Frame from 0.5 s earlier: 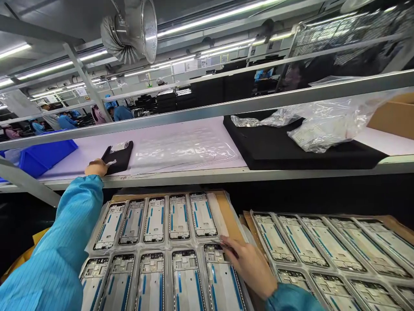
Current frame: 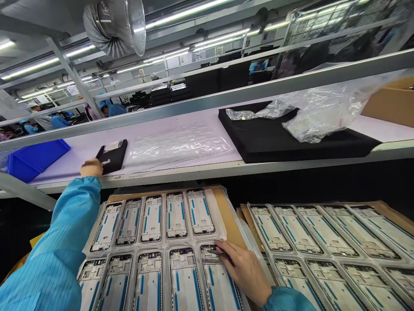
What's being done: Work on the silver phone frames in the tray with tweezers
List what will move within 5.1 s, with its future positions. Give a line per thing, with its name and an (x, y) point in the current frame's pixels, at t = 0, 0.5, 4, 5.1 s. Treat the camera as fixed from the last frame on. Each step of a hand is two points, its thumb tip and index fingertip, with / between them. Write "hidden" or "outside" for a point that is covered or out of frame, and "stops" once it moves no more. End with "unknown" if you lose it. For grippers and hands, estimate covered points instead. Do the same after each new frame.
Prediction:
metal tweezers: (224, 254) (225, 253) hidden (239, 255)
left hand: (103, 165)/(99, 165) (105, 161)/(102, 164) (207, 273)/(198, 247) (210, 278)/(208, 250)

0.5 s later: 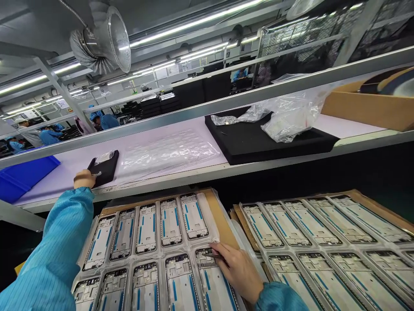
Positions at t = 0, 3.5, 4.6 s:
metal tweezers: (220, 257) hidden (232, 256)
left hand: (97, 173)/(93, 176) (200, 277)/(192, 253) (207, 284)/(203, 255)

